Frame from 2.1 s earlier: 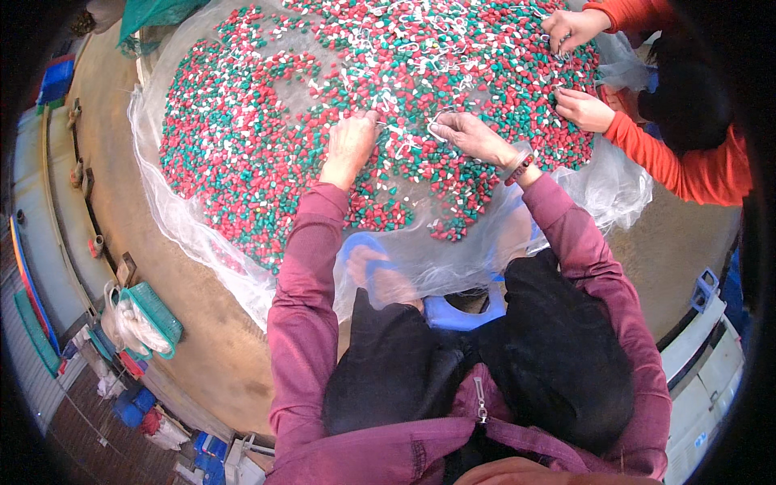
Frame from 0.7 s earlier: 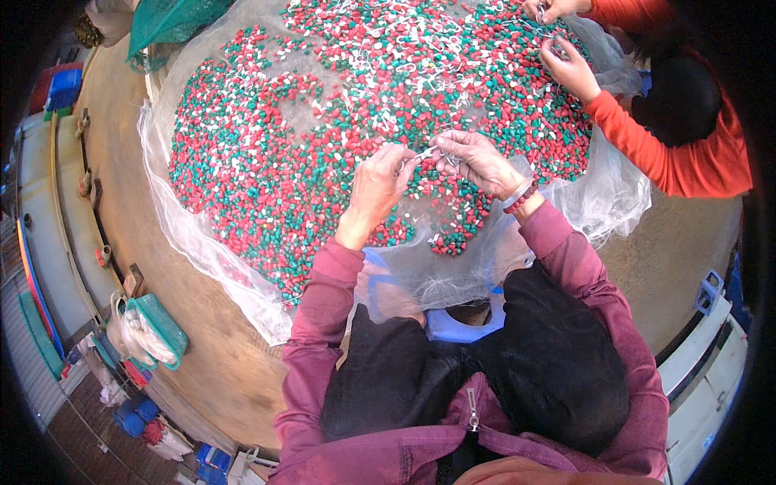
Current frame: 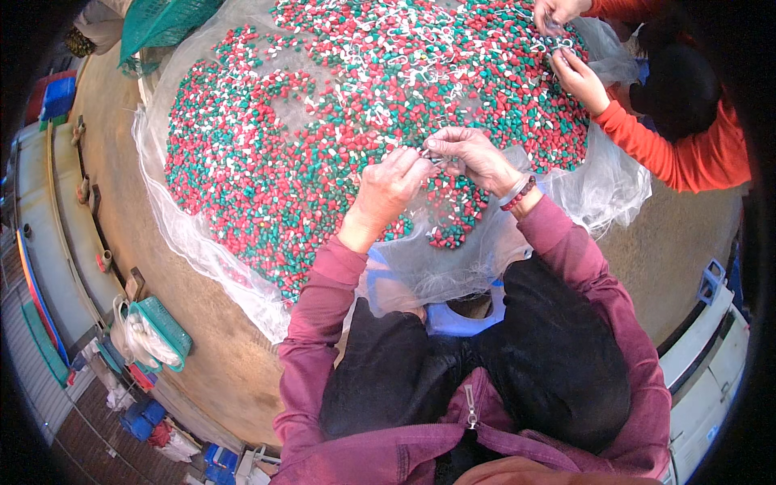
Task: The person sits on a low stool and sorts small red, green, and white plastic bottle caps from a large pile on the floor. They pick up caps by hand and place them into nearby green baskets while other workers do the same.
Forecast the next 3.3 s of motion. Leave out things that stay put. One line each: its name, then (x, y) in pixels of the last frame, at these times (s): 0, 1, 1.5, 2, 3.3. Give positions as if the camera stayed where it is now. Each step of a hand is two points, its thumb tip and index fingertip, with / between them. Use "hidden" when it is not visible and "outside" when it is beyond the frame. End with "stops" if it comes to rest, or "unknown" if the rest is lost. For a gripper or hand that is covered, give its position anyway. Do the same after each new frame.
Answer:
bunch of white plastic hooks: (432, 155) (429, 159) (464, 148) hidden (464, 148)
left hand: (426, 170)/(421, 167) (418, 153)/(415, 157) (350, 142)/(358, 145) (397, 167)/(388, 161) (408, 162)/(405, 152)
right hand: (435, 141)/(429, 143) (435, 154)/(426, 149) (464, 132)/(446, 131) (438, 161)/(439, 156) (469, 133)/(461, 133)

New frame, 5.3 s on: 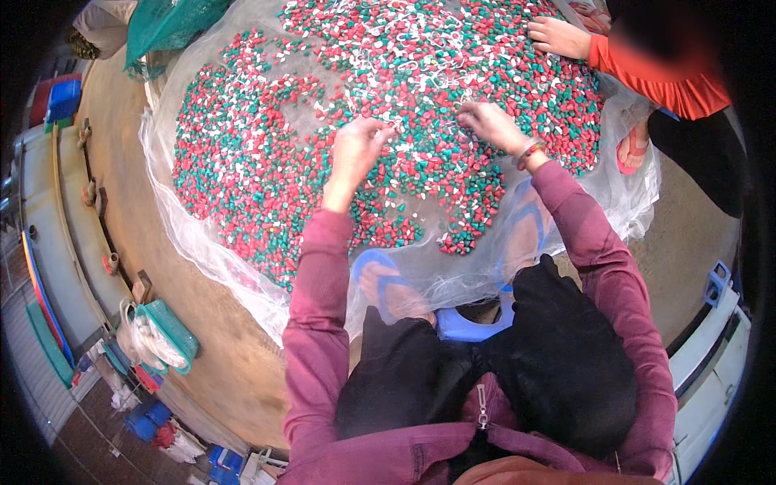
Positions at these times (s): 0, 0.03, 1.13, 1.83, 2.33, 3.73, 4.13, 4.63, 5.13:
bunch of white plastic hooks: hidden hidden (501, 143) (476, 162) (427, 5) hidden hidden hidden hidden
left hand: (391, 131)/(384, 122) (385, 130)/(381, 123) (393, 133)/(378, 134) (469, 167)/(476, 150) (366, 141)/(366, 122) (340, 139)/(345, 127) (340, 95)/(339, 97) (413, 159)/(398, 153) (415, 162)/(401, 148)
right hand: (461, 114)/(463, 113) (459, 119)/(461, 116) (507, 108)/(492, 124) (469, 124)/(440, 130) outside (426, 117)/(410, 105) (453, 132)/(443, 109) (458, 115)/(457, 111) (424, 117)/(419, 104)

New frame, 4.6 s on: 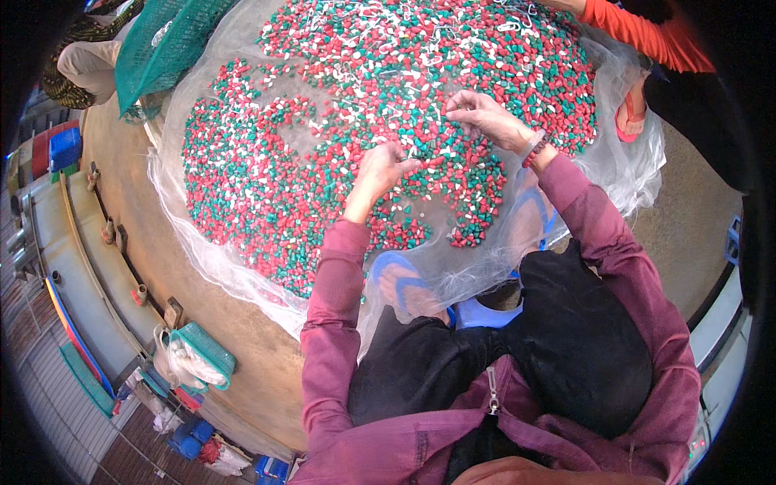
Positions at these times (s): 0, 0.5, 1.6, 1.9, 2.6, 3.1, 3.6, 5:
bunch of white plastic hooks: hidden hidden (444, 140) (449, 142) (457, 120) (445, 137) (538, 142) (448, 165)
left hand: (413, 163)/(397, 160) (414, 166)/(400, 155) (348, 99)/(345, 93) (365, 115)/(358, 110) (339, 138)/(340, 139) (397, 103)/(366, 78) (256, 121)/(241, 99) (409, 152)/(394, 119)
right hand: (447, 115)/(447, 110) (417, 120)/(410, 108) (447, 137)/(453, 137) (448, 136)/(451, 132) (448, 107)/(453, 114) (444, 115)/(428, 122) (541, 121)/(518, 125) (431, 149)/(419, 148)

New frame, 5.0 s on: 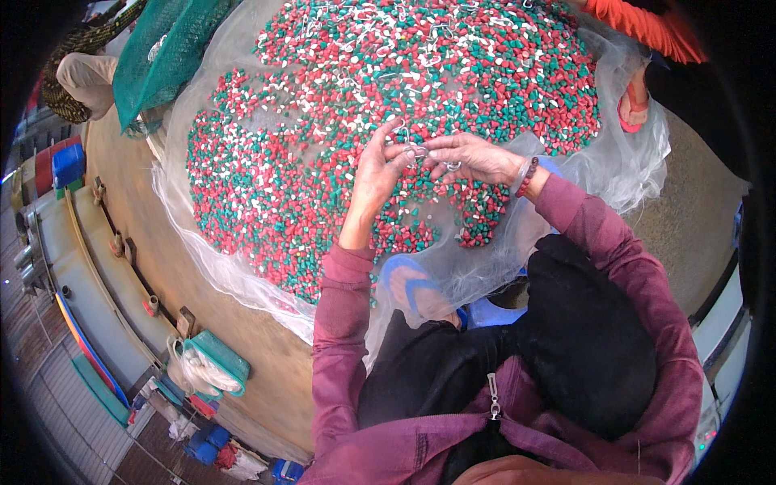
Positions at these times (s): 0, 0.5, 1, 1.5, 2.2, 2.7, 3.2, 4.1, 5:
bunch of white plastic hooks: (452, 166) (458, 155) (446, 155) (462, 168) (472, 143) hidden hidden hidden (483, 107)
left hand: (413, 155)/(396, 122) (407, 152)/(405, 136) (420, 153)/(422, 136) (443, 183)/(436, 171) (393, 136)/(388, 122) (361, 158)/(361, 164) (394, 183)/(382, 186) (395, 112)/(386, 108) (404, 102)/(405, 105)
right hand: (434, 151)/(422, 151) (446, 132)/(435, 147) (453, 117)/(420, 139) (454, 149)/(437, 154) (458, 118)/(455, 133) (423, 95)/(428, 95) (426, 130)/(424, 125) (437, 54)/(445, 66) (471, 85)/(481, 103)

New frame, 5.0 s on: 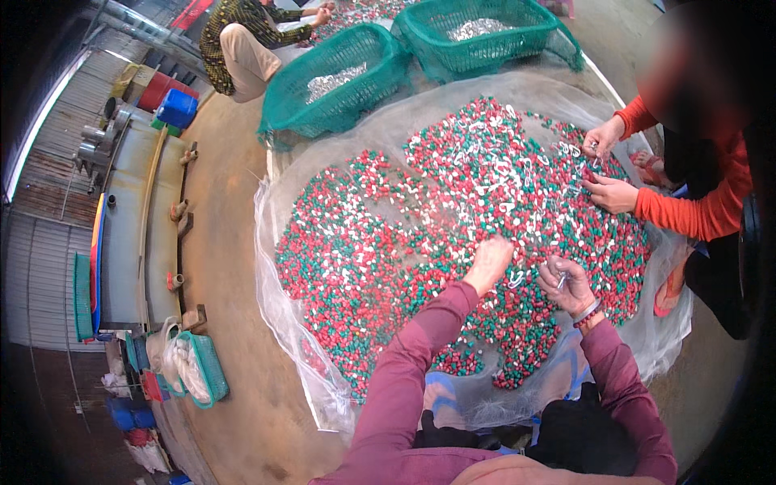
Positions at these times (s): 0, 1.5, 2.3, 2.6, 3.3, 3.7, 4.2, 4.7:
bunch of white plastic hooks: (560, 279) outside hidden hidden hidden hidden hidden hidden
bunch of white plastic hooks: hidden hidden hidden hidden hidden hidden (540, 296) (561, 283)
left hand: (499, 251)/(498, 254) (450, 273)/(448, 261) (500, 281)/(503, 273) (477, 277)/(477, 269) (496, 263)/(486, 258) (476, 251)/(468, 263) (508, 314)/(509, 313) (506, 303)/(506, 295)
right hand: (559, 259)/(559, 275) (538, 53)/(517, 70) (538, 245)/(526, 238) (518, 256)/(509, 245) (528, 281)/(524, 265) (491, 316)/(487, 306) (542, 292)/(539, 291) (570, 268)/(558, 269)

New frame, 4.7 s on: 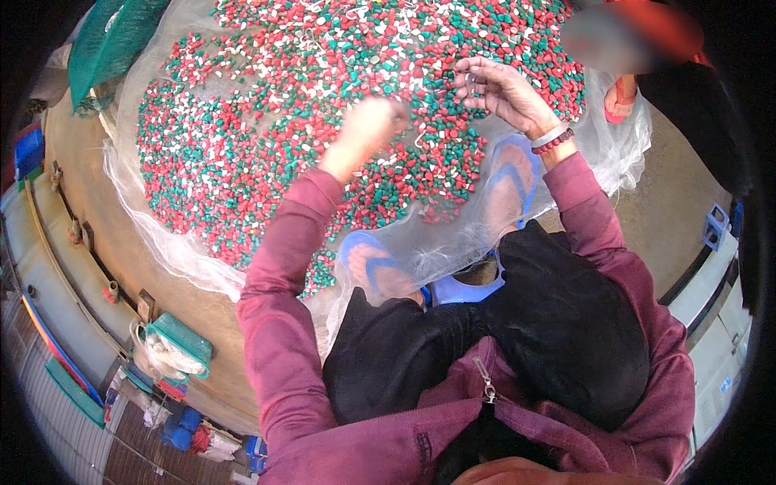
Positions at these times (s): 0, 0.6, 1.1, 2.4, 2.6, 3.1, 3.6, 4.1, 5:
bunch of white plastic hooks: hidden hidden (282, 131) (314, 103) (296, 79) hidden hidden hidden hidden
bunch of white plastic hooks: (468, 85) hidden hidden (432, 63) (466, 32) hidden hidden hidden hidden
left hand: (404, 126)/(401, 116) (425, 147)/(412, 145) (269, 110)/(278, 124) (298, 86)/(318, 96) (279, 45)/(306, 47) (364, 82)/(364, 80) (290, 70)/(298, 92) (350, 64)/(339, 63) (330, 34)/(326, 33)
right hand: (476, 64)/(459, 69) (349, 32)/(318, 10) (408, 109)/(395, 96) (434, 54)/(421, 63) (476, 19)/(454, 27) (379, 19)/(368, 5) (395, 60)/(389, 43) (403, 78)/(409, 76) (397, 31)/(391, 39)

